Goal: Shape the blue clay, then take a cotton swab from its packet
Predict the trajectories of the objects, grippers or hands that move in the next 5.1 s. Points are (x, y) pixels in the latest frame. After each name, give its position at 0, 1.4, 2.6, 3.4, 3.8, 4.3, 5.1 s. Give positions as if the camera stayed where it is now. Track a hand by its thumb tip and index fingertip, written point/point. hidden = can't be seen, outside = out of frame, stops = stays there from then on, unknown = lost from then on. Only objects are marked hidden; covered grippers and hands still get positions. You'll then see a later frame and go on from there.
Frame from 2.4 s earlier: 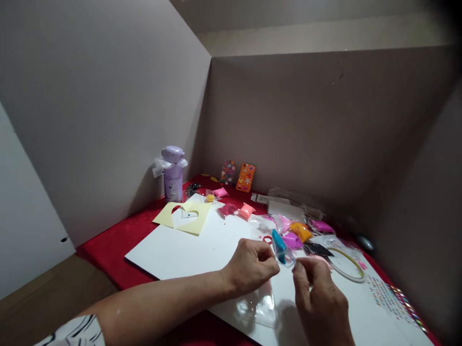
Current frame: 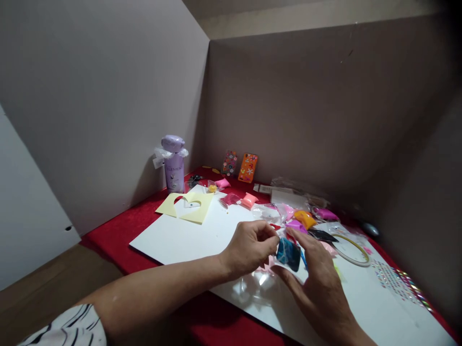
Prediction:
left hand: (281, 240)/(277, 244) (285, 255)/(290, 249) (285, 256)/(287, 251) (285, 253)/(287, 250) (288, 255)/(285, 253) (292, 256)/(294, 251) (285, 254)/(284, 255)
right hand: (280, 261)/(290, 232) (288, 261)/(284, 245) (290, 261)/(284, 245) (295, 258)/(289, 243) (291, 260)/(284, 245) (287, 262)/(279, 249) (290, 263)/(284, 252)

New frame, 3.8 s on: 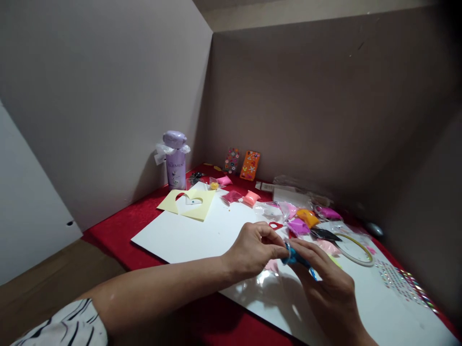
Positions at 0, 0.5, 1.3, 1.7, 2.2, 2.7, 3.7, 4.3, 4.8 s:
blue clay in clear plastic bag: (295, 254) (295, 257) (298, 258) (296, 257) (292, 259) (298, 256) (298, 254) (300, 259) (293, 263)
left hand: (291, 253)/(289, 251) (296, 254)/(298, 250) (289, 253)/(287, 253) (288, 252)/(291, 250) (287, 257)/(286, 253) (289, 251)/(295, 246) (293, 246)/(297, 248) (295, 259)/(298, 252) (285, 259)/(292, 255)
right hand: (295, 259)/(287, 243) (291, 260)/(282, 247) (294, 261)/(287, 250) (294, 259)/(288, 246) (293, 263)/(286, 248) (294, 259)/(291, 247) (294, 260)/(291, 250) (290, 261)/(288, 250) (285, 264)/(281, 262)

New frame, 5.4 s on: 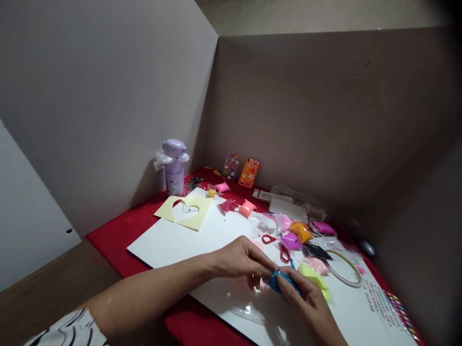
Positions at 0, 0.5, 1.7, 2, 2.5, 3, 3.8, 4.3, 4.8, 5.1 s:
left hand: (278, 276)/(282, 271) (278, 276)/(280, 271) (277, 276)/(280, 272) (275, 276)/(279, 273) (271, 252)/(269, 256) (274, 266)/(276, 265) (278, 275)/(275, 271) (268, 240)/(262, 241) (278, 265)/(279, 261) (282, 274)/(285, 269)
right hand: (279, 276)/(272, 281) (275, 274)/(273, 286) (279, 274)/(274, 284) (277, 273)/(272, 282) (281, 272)/(276, 276) stops

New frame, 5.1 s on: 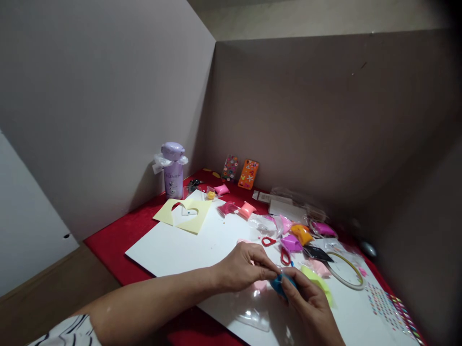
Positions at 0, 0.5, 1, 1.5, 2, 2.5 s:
blue clay in clear plastic bag: (282, 284) (277, 286) (275, 280) (274, 275) (278, 278) (278, 282)
left hand: (282, 278)/(285, 273) (276, 273)/(277, 275) (271, 262)/(269, 265) (273, 266)/(272, 269) (280, 287)/(284, 273) (276, 280)/(281, 278)
right hand: (281, 277)/(277, 279) (278, 279)/(275, 284) (285, 271)/(275, 270) (284, 277)/(282, 286) (284, 280)/(286, 296) (281, 287)/(283, 300)

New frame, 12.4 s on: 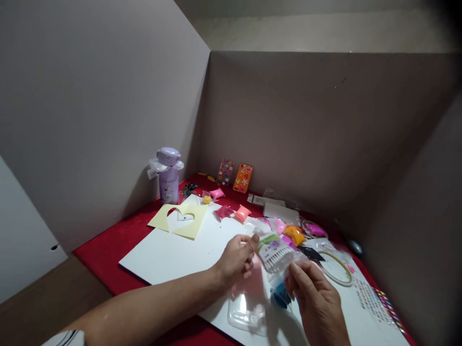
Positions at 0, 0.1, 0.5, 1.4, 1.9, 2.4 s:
right hand: (291, 266)/(291, 281) (293, 266)/(295, 284) (280, 271)/(279, 285) (287, 264)/(283, 278) (278, 269)/(276, 259) (290, 268)/(292, 258)

